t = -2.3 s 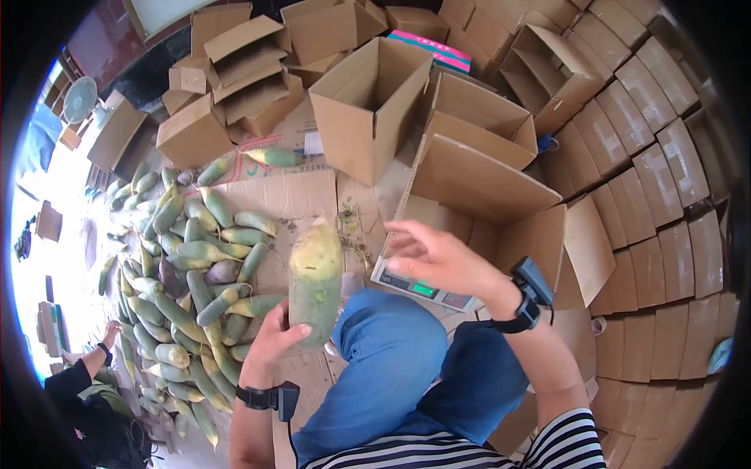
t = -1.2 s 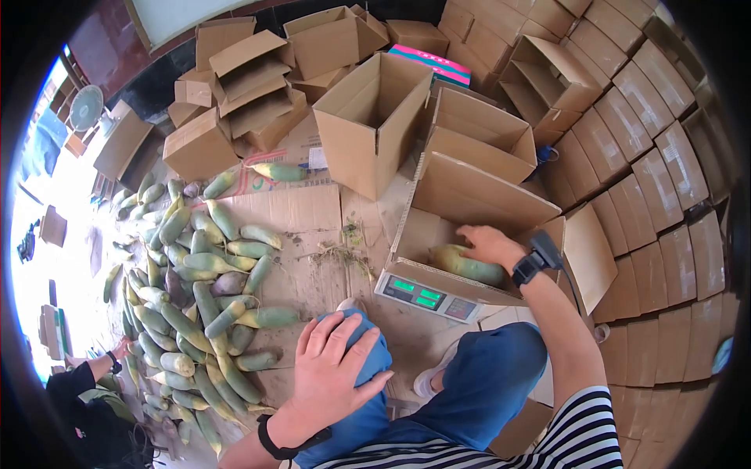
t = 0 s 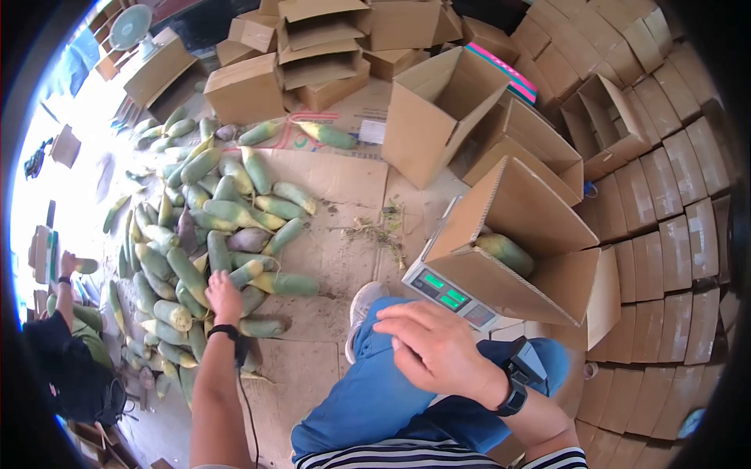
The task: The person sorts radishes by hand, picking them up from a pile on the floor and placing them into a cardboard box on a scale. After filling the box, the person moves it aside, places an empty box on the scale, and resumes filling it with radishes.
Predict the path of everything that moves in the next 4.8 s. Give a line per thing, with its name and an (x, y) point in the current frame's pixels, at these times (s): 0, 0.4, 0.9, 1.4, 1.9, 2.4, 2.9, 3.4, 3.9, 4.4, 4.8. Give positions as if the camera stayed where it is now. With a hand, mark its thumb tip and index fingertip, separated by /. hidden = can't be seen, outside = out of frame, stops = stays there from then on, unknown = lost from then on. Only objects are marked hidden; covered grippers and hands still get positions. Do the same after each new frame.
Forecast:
slender green radish: (241, 278) (255, 291) (428, 296) (511, 253) (499, 262) (488, 270) stops
green radish with long root: (285, 284) (285, 284) (285, 284) (285, 284) (285, 284) (280, 285) (335, 234) (514, 242) (477, 254) stops
green radish with yellow tip: (262, 328) (262, 328) (262, 328) (262, 328) (262, 328) (262, 328) (262, 328) (262, 328) (262, 328) (314, 283) (320, 290)
left hand: (231, 288)/(225, 273) (264, 298)/(263, 302) (427, 349)/(429, 297) (455, 376)/(465, 329) (355, 309)/(351, 304) (279, 271)/(283, 281) (359, 242)/(350, 229) (537, 252)/(555, 221) (321, 278)/(314, 272) (330, 293)/(329, 285) (324, 293)/(328, 281)
right hand: (400, 339)/(385, 330) (395, 341)/(388, 326) (450, 359)/(472, 286) (535, 266)/(545, 248) (484, 267)/(495, 241) (479, 259)/(489, 237) (478, 274)/(491, 247) (481, 287)/(493, 259) (487, 279)/(497, 250) (488, 265)/(497, 249) (487, 266)/(496, 251)

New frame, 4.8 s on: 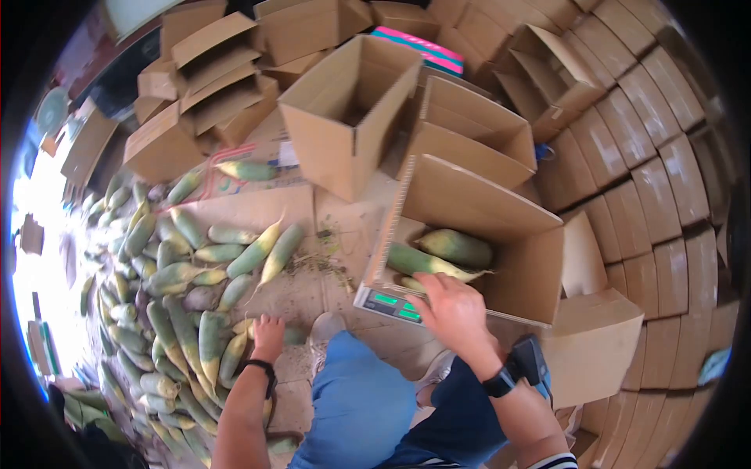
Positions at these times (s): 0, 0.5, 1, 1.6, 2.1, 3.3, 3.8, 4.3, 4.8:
green radish with yellow tip: (276, 333) (248, 336) (326, 367) (467, 218) (443, 226) (448, 223) stops
large green and yellow radish: hidden hidden hidden hidden hidden (257, 386) (367, 401) (495, 261) (450, 277)
left hand: (280, 335)/(280, 323) (265, 353)/(243, 326) (337, 395)/(279, 333) (292, 377)/(283, 364) (283, 394)/(270, 385) (271, 394)/(258, 382) (340, 401)/(253, 338) (299, 357)/(292, 339) (263, 385)/(251, 378)
right hand: (412, 298)/(422, 278) (412, 303)/(425, 287) (437, 355)/(489, 303) (506, 268)/(529, 229) (486, 250)/(499, 220) (430, 272)/(434, 247) (412, 341)/(441, 284) (492, 274)/(499, 233) (464, 277)/(464, 260)

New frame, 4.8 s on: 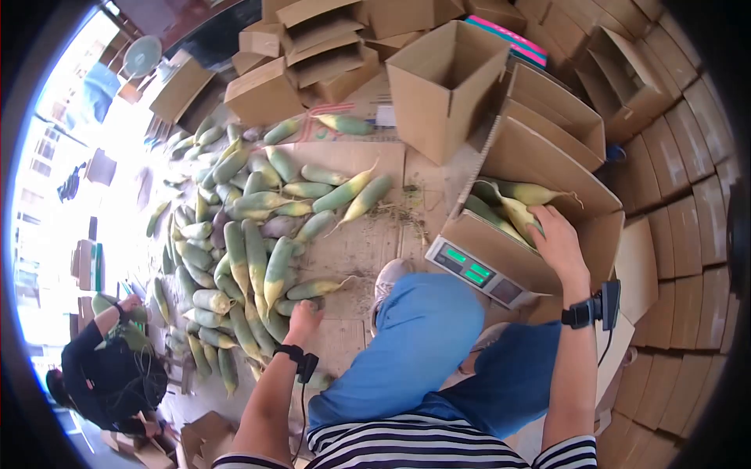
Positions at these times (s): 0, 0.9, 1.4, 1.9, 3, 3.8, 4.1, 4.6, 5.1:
large green and yellow radish: (520, 218) (516, 214) (523, 212) (542, 232) stops
long green radish: (278, 270) (287, 267) (329, 254) (570, 176) (547, 252) stops
taped cardboard box: (613, 352) (613, 352) (613, 352) (613, 352) (613, 352) (613, 352) (613, 352) (605, 370) (593, 371)
left hand: (320, 313)/(310, 305) (300, 289)/(279, 284) (328, 268)/(327, 261) (551, 246)/(535, 182) (457, 257)/(466, 215) (408, 328)/(413, 285) (405, 329)/(411, 288) (398, 328)/(405, 285) (404, 326)/(413, 285)
right hand: (532, 224)/(533, 210) (526, 222)/(529, 209) (541, 209)/(546, 203) (587, 207)/(570, 173) (567, 217)/(563, 196) (550, 215)/(553, 205) (567, 211)/(574, 194) (588, 348)/(616, 330) (613, 400)/(628, 389)

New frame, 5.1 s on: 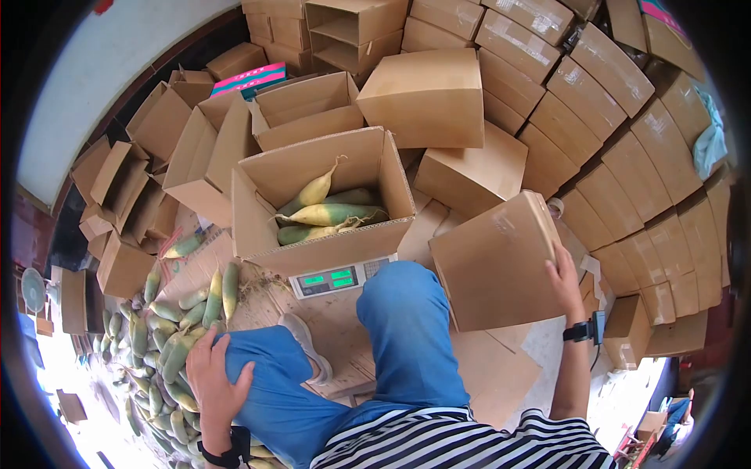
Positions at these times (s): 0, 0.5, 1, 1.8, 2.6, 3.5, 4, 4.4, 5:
tapered green and yellow radish: hidden hidden hidden hidden hidden (169, 393) (169, 393) (181, 395) (172, 340)
taped cardboard box: (498, 264) (539, 261) (549, 283) (538, 234) (530, 225) stops
left hand: (247, 369)/(224, 340) (248, 370)/(226, 341) (248, 367)/(227, 337) (250, 364)/(231, 337) (227, 389)/(205, 367) (269, 384)/(246, 355) (220, 363)/(211, 358) (202, 405)/(208, 408) (149, 373)/(166, 381)
right hand: (547, 265)/(555, 242) (583, 279)/(594, 265) (538, 310)/(536, 315) (567, 286)/(574, 289) (472, 229)/(467, 211) (359, 283)/(349, 267) (355, 279)/(347, 264) (356, 278)/(351, 266) (302, 291)/(282, 266)

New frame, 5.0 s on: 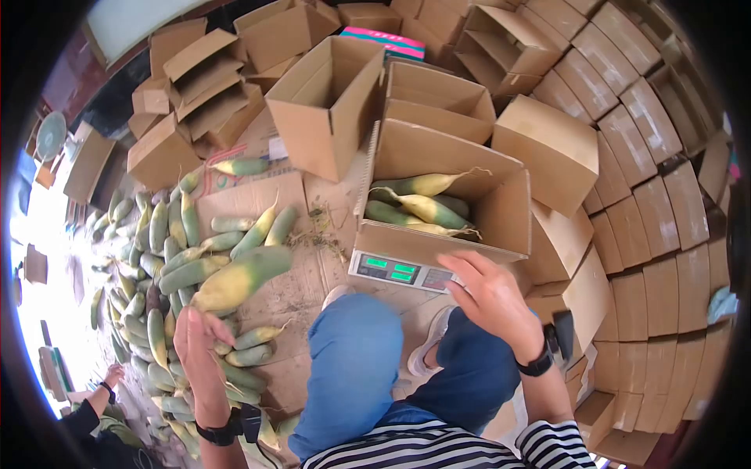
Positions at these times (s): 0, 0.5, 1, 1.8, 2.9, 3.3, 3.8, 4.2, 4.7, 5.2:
tapered green and yellow radish: (241, 279) (477, 180) (446, 204) (410, 233) stops
pale green radish: (280, 227) (280, 227) (280, 227) (279, 235) (356, 248) (467, 168) (402, 214) stops
small green and yellow radish: (257, 337) (257, 337) (257, 337) (257, 337) (257, 337) (257, 337) (257, 337) (257, 337) (253, 340) (263, 291)
left hand: (188, 310)/(207, 326) (401, 342)/(384, 289) (369, 324)/(360, 290) (271, 269)/(259, 261) (353, 322)/(341, 333) (348, 279)/(339, 250) (281, 320)/(270, 309) (261, 360)/(250, 350) (276, 334)/(276, 332) (251, 299)/(245, 285)
right hand: (450, 288)/(446, 256) (467, 203)/(481, 161) (410, 244)/(414, 217) (401, 237)/(403, 223) (383, 268)/(388, 214) (455, 178)/(469, 158) (448, 205)/(451, 207) (440, 201)/(438, 181) (395, 232)/(390, 213) (368, 254)/(362, 227)

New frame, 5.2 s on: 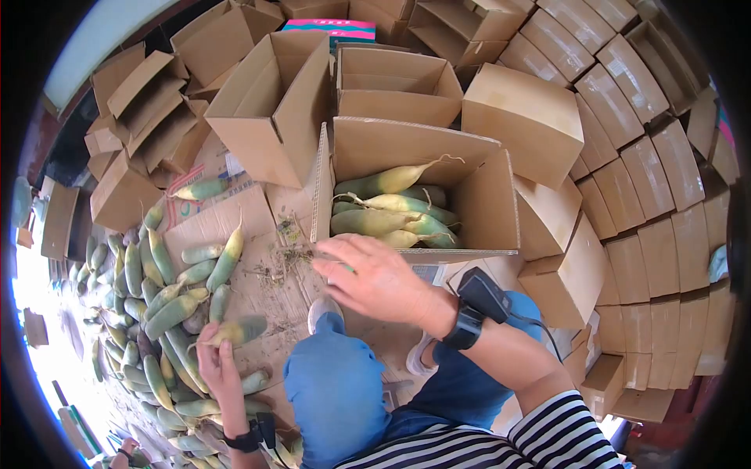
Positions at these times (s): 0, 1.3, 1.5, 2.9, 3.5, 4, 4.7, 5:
small green and yellow radish: (237, 332) (433, 193) stops
short green radish: (252, 382) (252, 382) (245, 384) (288, 351) (285, 337) (267, 337) (271, 269) (241, 311)
left hand: (226, 344)/(218, 331) (265, 398)/(259, 391) (255, 386)/(248, 374) (289, 356)/(236, 313) (286, 342)/(281, 340) (267, 339)/(270, 346) (319, 333)/(290, 288) (275, 332)/(257, 312)
right hand: (332, 287)/(318, 260) (390, 262)/(396, 238) (388, 255)/(393, 235) (330, 348)/(290, 292) (330, 334)/(299, 279) (316, 356)/(282, 289) (286, 324)/(281, 258) (289, 330)/(281, 266)

